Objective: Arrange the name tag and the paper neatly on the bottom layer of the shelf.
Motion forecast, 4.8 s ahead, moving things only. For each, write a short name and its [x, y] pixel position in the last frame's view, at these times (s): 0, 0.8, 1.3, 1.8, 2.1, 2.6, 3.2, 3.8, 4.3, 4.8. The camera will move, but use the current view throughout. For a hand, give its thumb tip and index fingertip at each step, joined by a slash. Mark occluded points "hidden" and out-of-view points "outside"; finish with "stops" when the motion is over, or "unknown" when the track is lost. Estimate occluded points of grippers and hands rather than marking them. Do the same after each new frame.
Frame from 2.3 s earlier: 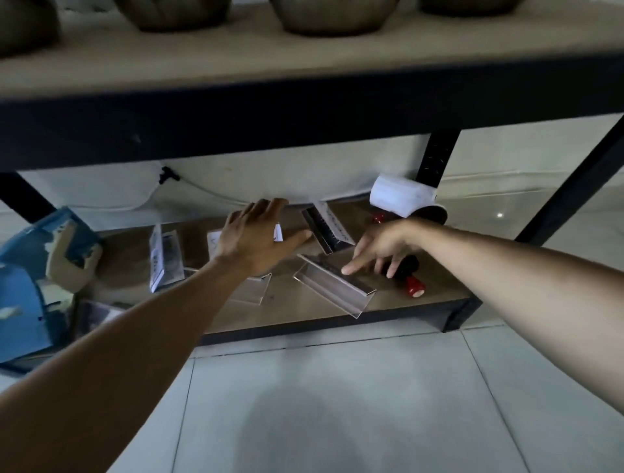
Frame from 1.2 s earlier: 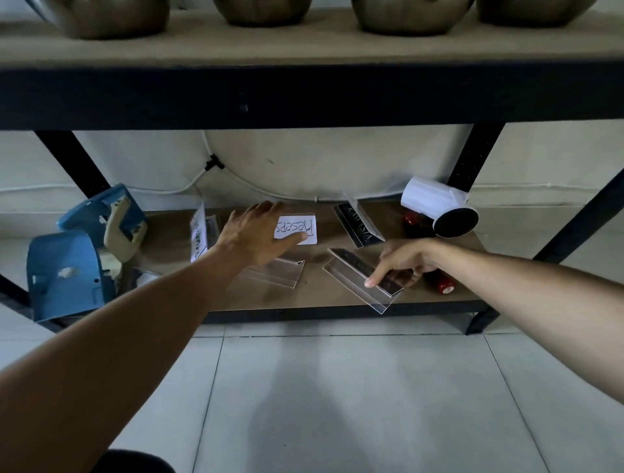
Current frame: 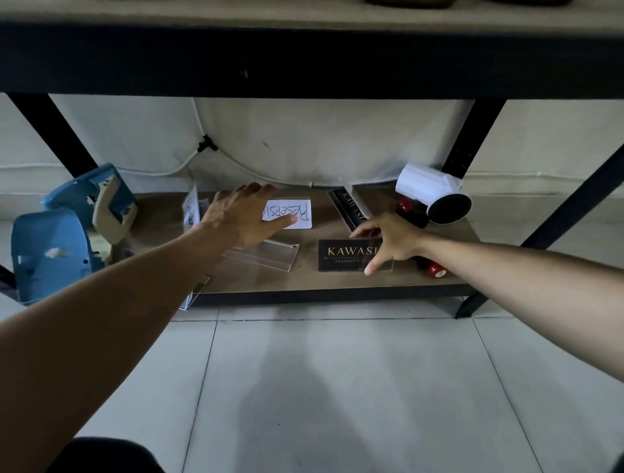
white uppercase RESEPSIONIS sign: [351, 208] [355, 206] [351, 194] [353, 202] [352, 210] [330, 211] stops
white thin-lettered Resepsionis sign: [279, 215] [279, 215] [279, 215] [279, 215] [279, 215] [279, 215] [278, 214] [268, 193] [262, 189] [264, 209]
left hand: [294, 216]/[275, 193] [284, 219]/[265, 200] [277, 216]/[259, 199] [285, 213]/[265, 200] [281, 215]/[264, 200] [262, 219]/[249, 200] [232, 224]/[217, 203] [231, 228]/[215, 208] [248, 213]/[230, 194] [286, 282]/[232, 265]
right hand: [366, 275]/[354, 245] [350, 211]/[361, 207] [340, 210]/[354, 195] [368, 225]/[362, 196] [369, 230]/[357, 204] [328, 193]/[326, 176] [256, 213]/[252, 199] [257, 189]/[258, 181] [282, 190]/[301, 173] [286, 213]/[294, 186]

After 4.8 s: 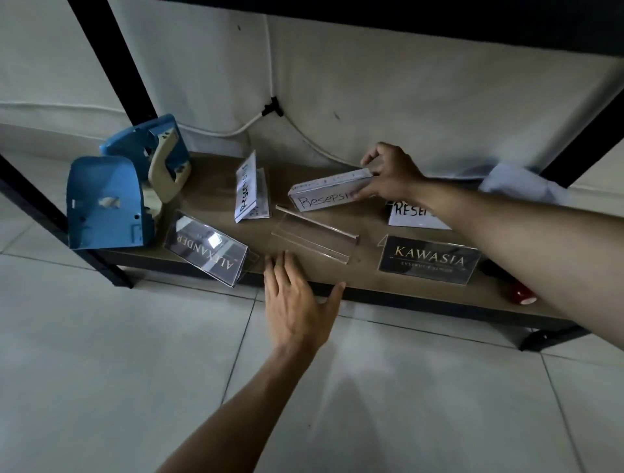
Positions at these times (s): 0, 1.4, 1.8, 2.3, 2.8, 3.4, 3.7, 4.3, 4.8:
black YOEZARSIF name plate: [315, 234] [312, 238] [312, 235] [328, 225] [317, 231] stops
black ALEXANDER name plate: [208, 249] [208, 249] [208, 249] [208, 249] [208, 249] [208, 249] [208, 248] [221, 199] [212, 206]
left hand: [345, 278]/[286, 247] [344, 281]/[286, 252] [342, 279]/[286, 247] [342, 279]/[285, 249] [338, 284]/[289, 249] [229, 298]/[158, 277] [236, 275]/[155, 256] [222, 264]/[154, 257] [221, 264]/[152, 256]
right hand: [352, 199]/[364, 169] [320, 237]/[336, 239] [324, 250]/[329, 239] [341, 244]/[344, 211] [327, 251]/[327, 218] [229, 229]/[233, 211] [192, 234]/[198, 223] [235, 185]/[228, 177] [231, 230]/[235, 208]

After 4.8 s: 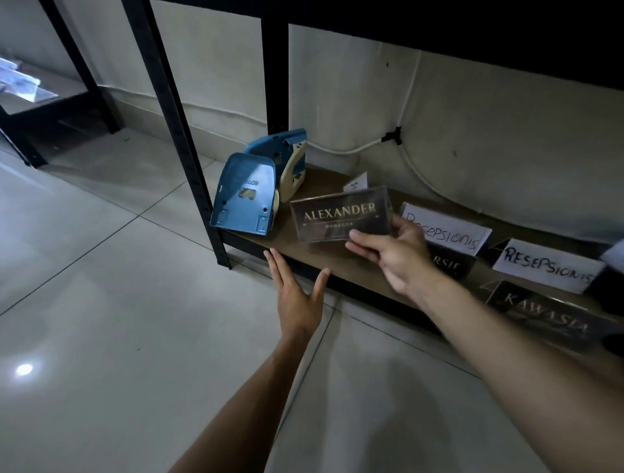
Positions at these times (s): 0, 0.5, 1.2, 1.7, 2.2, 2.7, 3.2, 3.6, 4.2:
black ALEXANDER name plate: [341, 215] [326, 234] [333, 243] stops
white bold-lettered Resepsionis sign: [357, 183] [357, 183] [357, 183] [356, 204] [358, 206] [339, 183] [347, 197] [351, 206] [350, 205]
left hand: [329, 267]/[271, 247] [328, 269]/[273, 247] [329, 269]/[273, 247] [329, 269]/[273, 246] [330, 266]/[271, 243] [330, 267]/[272, 244] [328, 266]/[270, 245] [328, 265]/[270, 246] [318, 256]/[260, 237]
right hand: [352, 239]/[360, 221] [331, 255]/[340, 242] [353, 265]/[366, 257] [359, 187]/[373, 180] [355, 189]/[361, 186] [353, 182]/[359, 174] [357, 205]/[378, 197] [369, 223]/[387, 213] [345, 188]/[347, 171]

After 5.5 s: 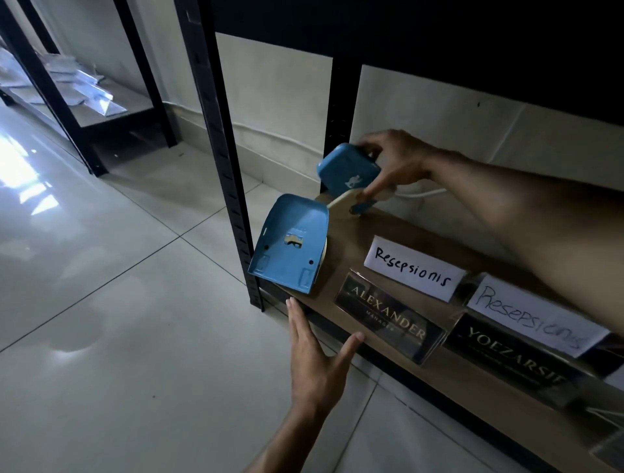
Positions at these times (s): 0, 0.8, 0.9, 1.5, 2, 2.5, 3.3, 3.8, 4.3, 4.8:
blue and cream hole punch: [353, 178] [355, 204] [354, 203] [358, 196] stops
blue and cream hole punch: [292, 243] [292, 243] [292, 243] [292, 243] [292, 243] [305, 231] [317, 239] stops
left hand: [364, 331]/[290, 291] [360, 330]/[288, 290] [360, 331]/[288, 292] [346, 325]/[279, 290] [330, 317]/[273, 289] stops
right hand: [357, 201]/[352, 157] [375, 182]/[374, 203] [375, 182]/[374, 201] [324, 191]/[331, 184] [308, 228]/[300, 221] [322, 219]/[307, 207] [356, 260]/[332, 230] [346, 264]/[331, 233] [321, 217]/[324, 218] [321, 208]/[324, 213]

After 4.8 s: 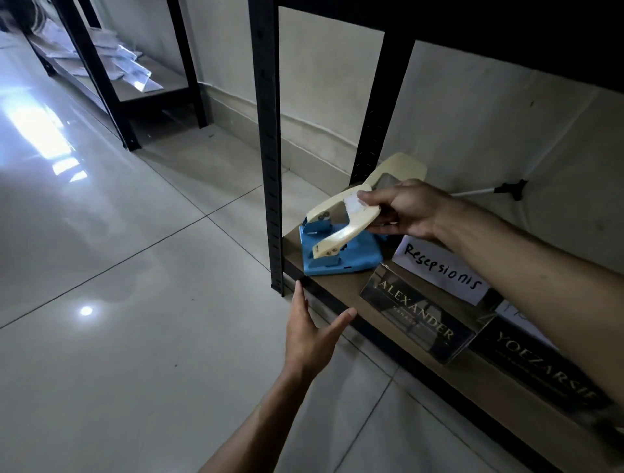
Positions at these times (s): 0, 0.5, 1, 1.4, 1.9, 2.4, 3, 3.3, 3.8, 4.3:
blue and cream hole punch: [339, 232] [327, 230] [322, 224] [322, 224] [322, 224] [322, 224] [322, 224] [322, 224] hidden hidden
left hand: [357, 311]/[298, 277] [356, 310]/[298, 274] [366, 317]/[312, 278] [470, 404]/[379, 338] outside/[543, 462] outside outside outside outside outside
right hand: [356, 199]/[358, 205] [340, 182]/[341, 198] [384, 190]/[388, 197] [549, 248]/[548, 248] outside outside outside outside outside outside

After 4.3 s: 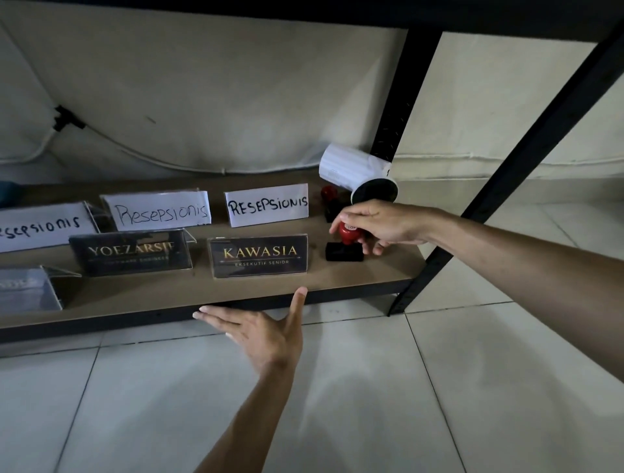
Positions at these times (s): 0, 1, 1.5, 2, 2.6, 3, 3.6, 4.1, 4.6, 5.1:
white device with round base: [358, 174] [358, 174] [358, 167] [380, 143] [374, 160] stops
left hand: [308, 287]/[209, 309] [306, 285]/[229, 323] [306, 288]/[207, 309] [305, 287]/[247, 329] [305, 290]/[217, 318] [305, 289]/[208, 312] stops
right hand: [343, 216]/[335, 236] [350, 175]/[367, 165] [353, 172]/[377, 153] [360, 155]/[405, 143] [346, 163]/[400, 156] [349, 165]/[403, 157] [324, 211]/[319, 170] [325, 218]/[326, 181] [331, 213]/[338, 179] [328, 222]/[329, 188]

